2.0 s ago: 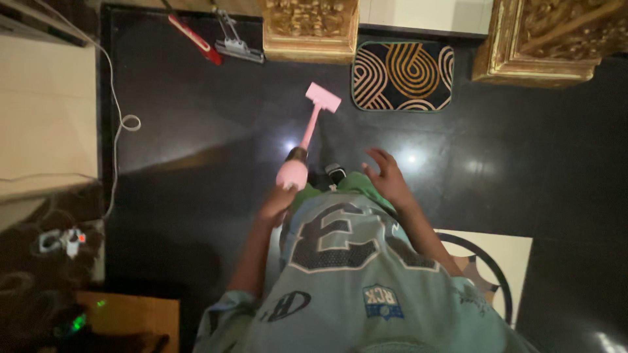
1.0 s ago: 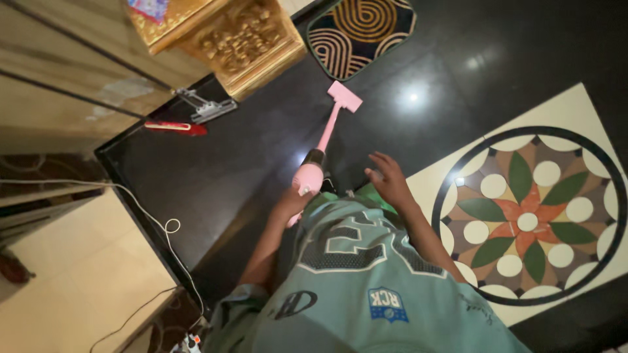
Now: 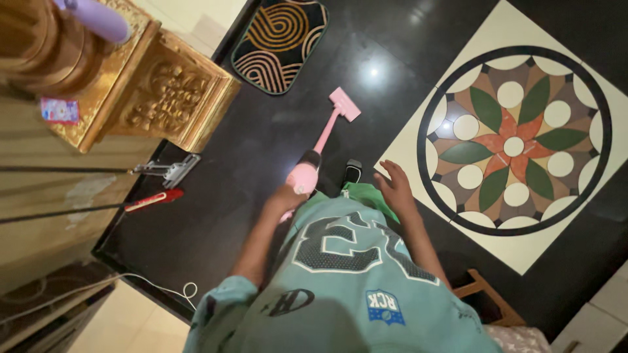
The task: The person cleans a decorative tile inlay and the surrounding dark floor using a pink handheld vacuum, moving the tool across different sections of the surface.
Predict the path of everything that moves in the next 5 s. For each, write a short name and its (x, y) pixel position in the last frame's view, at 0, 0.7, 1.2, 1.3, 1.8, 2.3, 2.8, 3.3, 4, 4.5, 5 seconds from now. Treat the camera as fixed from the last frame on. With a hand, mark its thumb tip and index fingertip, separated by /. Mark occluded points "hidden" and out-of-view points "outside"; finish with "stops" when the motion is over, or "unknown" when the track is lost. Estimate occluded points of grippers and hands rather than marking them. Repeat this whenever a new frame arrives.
pink handheld vacuum cleaner: (310, 160) (340, 139) (366, 117) (370, 116) (377, 112) (396, 71) (414, 59) (431, 47) (463, 45) (477, 36) (519, 4)
left hand: (306, 196)/(291, 181) (335, 173)/(319, 162) (359, 150)/(342, 144) (363, 148)/(347, 146) (367, 137)/(353, 141) (380, 94)/(369, 109) (397, 79)/(383, 87) (413, 68)/(396, 76) (446, 68)/(430, 75) (459, 56)/(434, 65) (498, 17)/(471, 25)
right hand: (376, 177)/(381, 163) (395, 182)/(402, 170) (409, 170)/(416, 158) (415, 168)/(421, 157) (430, 153)/(436, 143) (454, 106)/(462, 97) (461, 83)/(470, 76) (473, 76)/(483, 70) (520, 83)/(528, 78) (544, 88)/(551, 85) (579, 47)/(586, 42)

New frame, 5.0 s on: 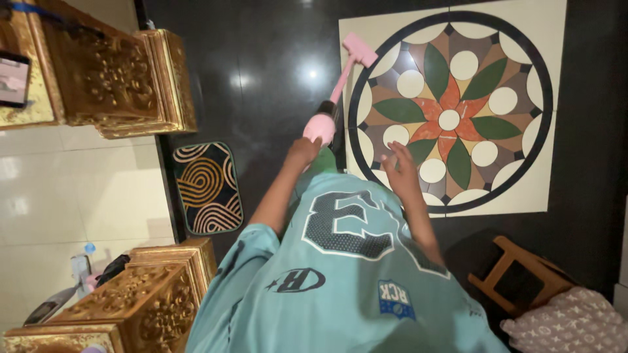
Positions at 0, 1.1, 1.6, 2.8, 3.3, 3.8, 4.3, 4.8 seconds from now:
pink handheld vacuum cleaner: (327, 110) (300, 86) (330, 61) (348, 124) (366, 117) (389, 129) (406, 169) (394, 161)
left hand: (319, 138)/(308, 146) (291, 118)/(283, 131) (327, 93)/(320, 104) (358, 154)/(355, 169) (378, 143)/(374, 158) (411, 153)/(404, 164) (427, 195)/(423, 207) (415, 185)/(409, 194)
right hand: (383, 159)/(387, 144) (375, 89)/(381, 76) (396, 47)/(398, 30) (417, 103)/(413, 87) (444, 112)/(438, 95) (491, 127)/(483, 113) (494, 148)/(488, 132) (496, 178)/(488, 163)

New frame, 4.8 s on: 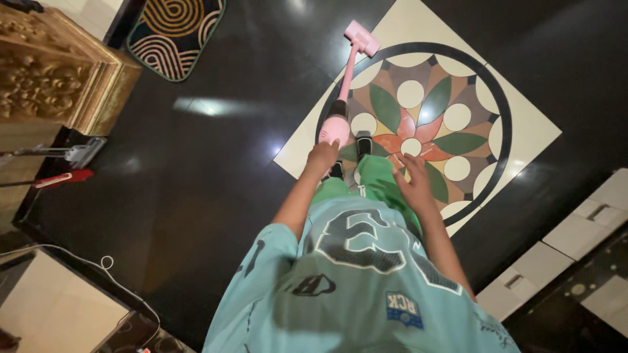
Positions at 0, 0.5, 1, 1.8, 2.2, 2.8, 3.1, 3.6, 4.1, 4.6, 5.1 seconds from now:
pink handheld vacuum cleaner: (339, 110) (359, 87) (358, 93) (350, 20) (353, 10) outside (387, 4) (386, 30) (407, 37) (434, 99) (439, 86)
left hand: (337, 142)/(328, 150) (363, 117)/(353, 126) (360, 124)/(348, 134) (349, 54)/(343, 62) (359, 50)/(353, 56) (393, 17)/(381, 41) (398, 35)/(389, 55) (398, 58)/(386, 75) (423, 61)/(409, 78) (458, 135)/(452, 128) (459, 109)/(450, 123)
right hand: (394, 172)/(398, 157) (423, 138)/(429, 124) (458, 102)/(459, 88) (449, 4)/outside outside outside outside (495, 24)/(491, 11) (542, 23)/(532, 12) (556, 57)/(546, 46) (585, 95)/(574, 84)

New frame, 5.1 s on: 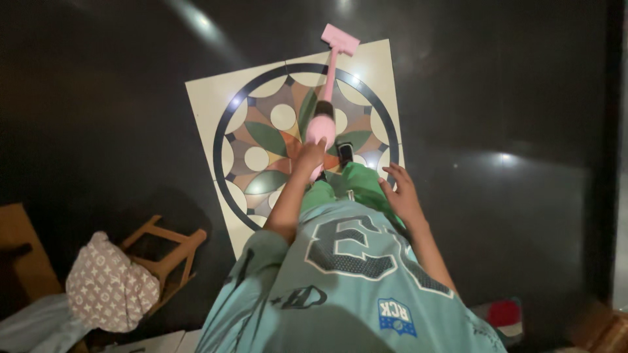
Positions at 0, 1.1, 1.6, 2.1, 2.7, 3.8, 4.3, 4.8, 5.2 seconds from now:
pink handheld vacuum cleaner: (325, 111) (364, 172) (372, 201) (389, 169) (424, 201) (429, 177) (414, 157) (399, 144) (379, 97)
left hand: (324, 139)/(317, 148) (379, 201)/(375, 205) (389, 230)/(384, 236) (404, 189)/(397, 196) (450, 226)/(442, 222) (448, 195)/(448, 201) (440, 171)/(437, 180) (424, 163)/(418, 166) (398, 116)/(395, 128)
right hand: (381, 181)/(384, 170) (437, 211)/(429, 198) (459, 237)/(451, 224) (510, 219)/(501, 207) (530, 223)/(517, 213) (547, 179)/(533, 169) (523, 156)/(512, 147) (499, 135)/(488, 124) (495, 95)/(482, 85)

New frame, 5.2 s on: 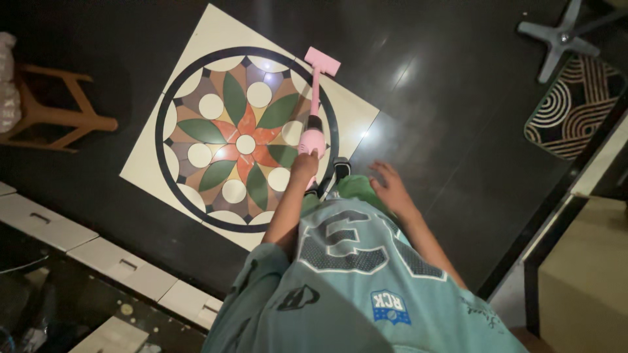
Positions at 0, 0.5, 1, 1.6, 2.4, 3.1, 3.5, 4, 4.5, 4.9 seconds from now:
pink handheld vacuum cleaner: (314, 124) (312, 123) (283, 122) (283, 78) (267, 70) (263, 59) (268, 12) outside outside (245, 16)
left hand: (315, 148)/(309, 158) (314, 151)/(309, 165) (279, 152)/(274, 162) (280, 104)/(277, 122) (263, 94)/(264, 109) (258, 90)/(263, 110) (260, 39)/(266, 64) (260, 6)/(261, 33) (244, 1)/(240, 21) (229, 58)/(233, 49)
right hand: (371, 180)/(370, 166) (381, 150)/(379, 136) (356, 130)/(355, 117) (357, 123)/(356, 109) (338, 115)/(340, 104) (318, 96)/(317, 83) (326, 42)/(325, 30) (317, 13)/(318, 3) (302, 1)/outside outside

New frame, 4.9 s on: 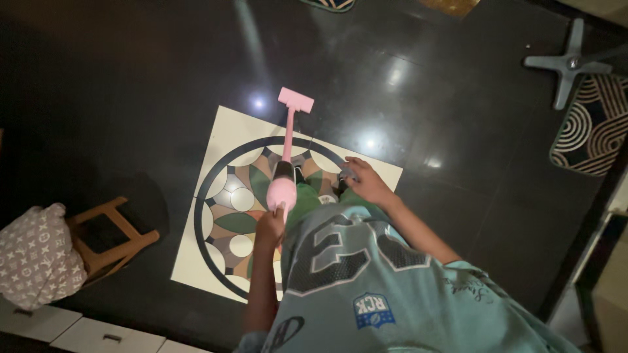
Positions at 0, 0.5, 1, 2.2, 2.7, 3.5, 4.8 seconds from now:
pink handheld vacuum cleaner: (285, 172) (283, 136) (263, 181) (341, 196) (324, 215) (287, 200) (262, 121)
left hand: (280, 217)/(281, 205) (278, 164)/(277, 182) (261, 228)/(257, 213) (283, 227)/(284, 232) (290, 272)/(281, 270) (213, 262)/(216, 256) (184, 139)/(189, 139)
right hand: (346, 179)/(341, 165) (356, 185)/(352, 171) (322, 185)/(313, 173) (371, 224)/(379, 212) (333, 252)/(340, 230) (293, 243)/(311, 226) (261, 151)/(259, 161)

